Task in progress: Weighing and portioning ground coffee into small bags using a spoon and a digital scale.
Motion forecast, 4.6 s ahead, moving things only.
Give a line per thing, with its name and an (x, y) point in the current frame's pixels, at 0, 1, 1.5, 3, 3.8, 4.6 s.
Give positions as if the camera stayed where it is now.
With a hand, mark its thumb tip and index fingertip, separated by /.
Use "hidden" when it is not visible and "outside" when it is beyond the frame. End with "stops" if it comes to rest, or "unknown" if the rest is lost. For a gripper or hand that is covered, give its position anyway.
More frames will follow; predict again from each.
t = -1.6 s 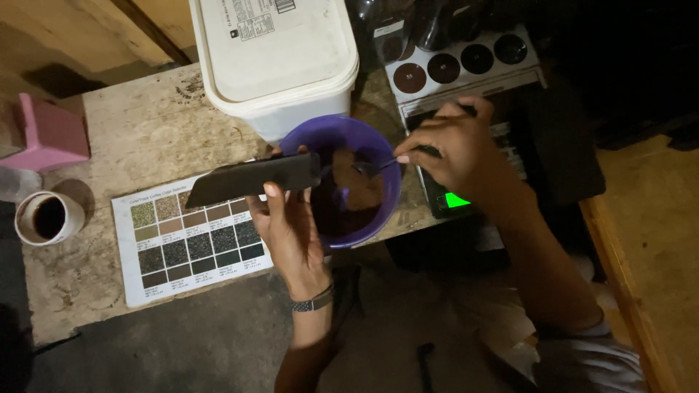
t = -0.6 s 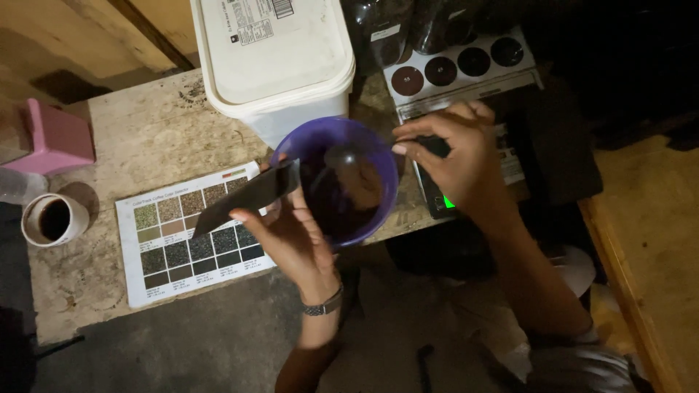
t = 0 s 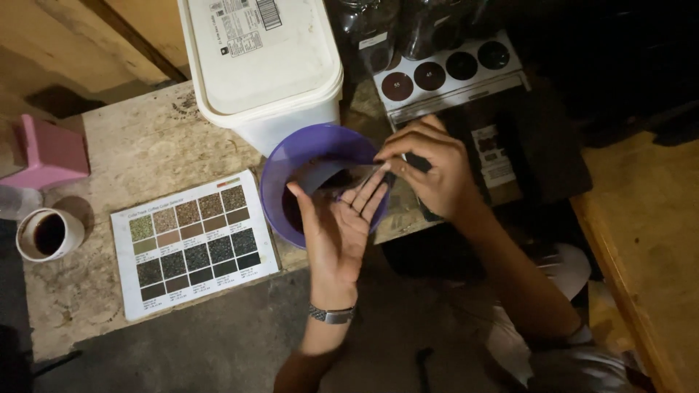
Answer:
black stand-up pouch: (331, 179) (360, 147) (480, 121) (480, 121) (480, 121) (509, 135)
left hand: (288, 190)/(347, 158) (323, 194)/(254, 171) (331, 190)/(271, 166) (344, 185)/(295, 158) (431, 176)/(407, 140) (482, 139)/(496, 111)
right hand: (376, 160)/(378, 158) (407, 131)/(413, 129) (522, 100)/(532, 93) (509, 157)/(548, 136) (515, 152)/(551, 139) (528, 151)/(554, 145)

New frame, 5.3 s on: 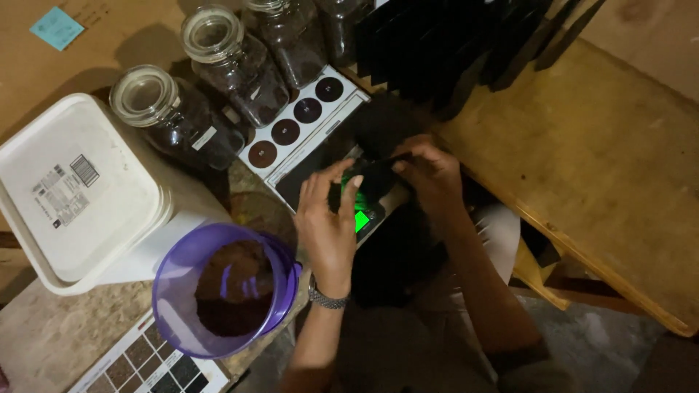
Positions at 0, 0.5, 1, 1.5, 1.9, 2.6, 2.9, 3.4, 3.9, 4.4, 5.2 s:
black stand-up pouch: (369, 181) (392, 183) (466, 177) (540, 155) (534, 143) (516, 84) (508, 83) (496, 92) (483, 99) (481, 98) (479, 92)
black stand-up pouch: (388, 127) (388, 127) (388, 127) (388, 127) (388, 127) (388, 127) (388, 127) (388, 127) (388, 127) (388, 127) (397, 139)
left hand: (360, 178)/(353, 164) (378, 174)/(376, 170) (449, 167)/(440, 162) (528, 147)/(519, 141) (523, 144)/(518, 139) (497, 135)/(484, 112) (490, 133)/(477, 104) (461, 151)/(445, 127) (427, 161)/(413, 133) (403, 171)/(392, 143) (378, 177)/(364, 150)
right hand: (393, 164)/(400, 157) (409, 169)/(421, 166) (475, 170)/(486, 163) (543, 149)/(583, 121) (496, 179)/(521, 150) (486, 132)/(505, 100) (499, 91)/(501, 83) (461, 123)/(500, 84) (457, 130)/(495, 91) (473, 120)/(479, 105) (403, 172)/(439, 119)

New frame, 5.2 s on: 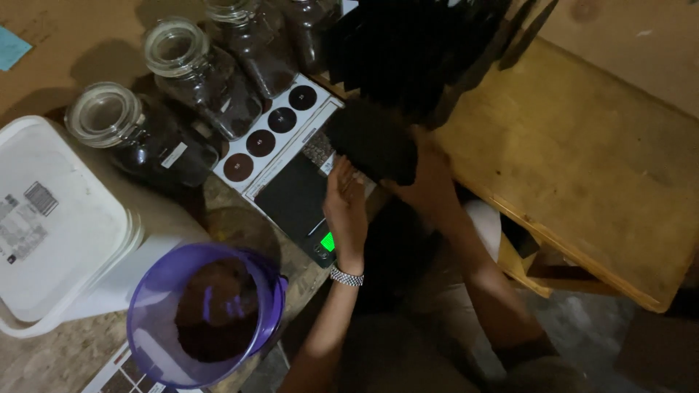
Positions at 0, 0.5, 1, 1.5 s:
black stand-up pouch: (375, 143) (375, 146) (357, 150) (345, 152)
left hand: (358, 182)/(342, 156) (362, 177)/(358, 169) (355, 171)/(363, 183) (376, 179)/(369, 168)
right hand: (382, 176)/(414, 120) (384, 182)/(423, 121) (404, 169)/(430, 135) (396, 172)/(395, 156)

